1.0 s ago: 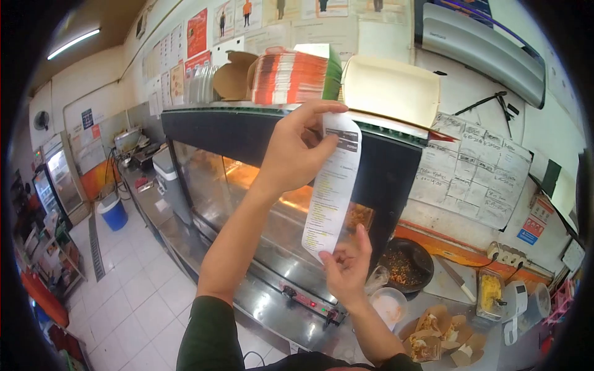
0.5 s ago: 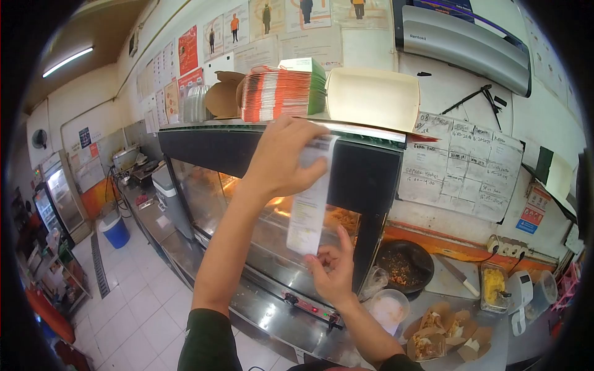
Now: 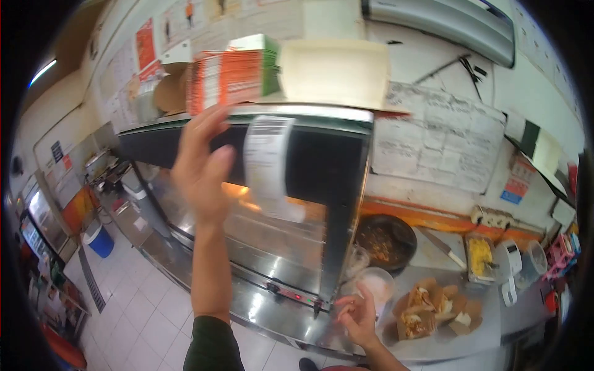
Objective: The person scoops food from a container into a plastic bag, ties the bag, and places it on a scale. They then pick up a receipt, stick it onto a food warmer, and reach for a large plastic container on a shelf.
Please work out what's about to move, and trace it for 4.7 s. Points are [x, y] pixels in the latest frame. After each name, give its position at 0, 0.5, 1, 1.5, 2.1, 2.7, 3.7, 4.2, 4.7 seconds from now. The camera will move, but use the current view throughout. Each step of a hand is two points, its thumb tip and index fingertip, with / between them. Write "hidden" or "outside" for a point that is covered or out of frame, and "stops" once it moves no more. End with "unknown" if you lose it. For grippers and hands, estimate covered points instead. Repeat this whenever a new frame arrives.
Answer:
white paper receipt: [268, 169] [294, 218] [305, 231] [257, 141] [259, 165] [281, 165] [297, 159] [291, 157] [250, 163]
left hand: [228, 147]/[223, 109] [290, 205]/[253, 195] [320, 242]/[244, 184] [261, 148]/[222, 110] [256, 183]/[231, 145] [308, 194]/[272, 103] [323, 183]/[293, 94] [300, 178]/[263, 93] [330, 321]/[314, 302]
right hand: [339, 314]/[359, 281] [408, 370]/[404, 364] [341, 254]/[357, 163] [285, 93]/[239, 58] [286, 106]/[247, 89] [296, 165]/[290, 119] [308, 168]/[323, 119] [303, 166]/[303, 105] [452, 369]/[436, 350]

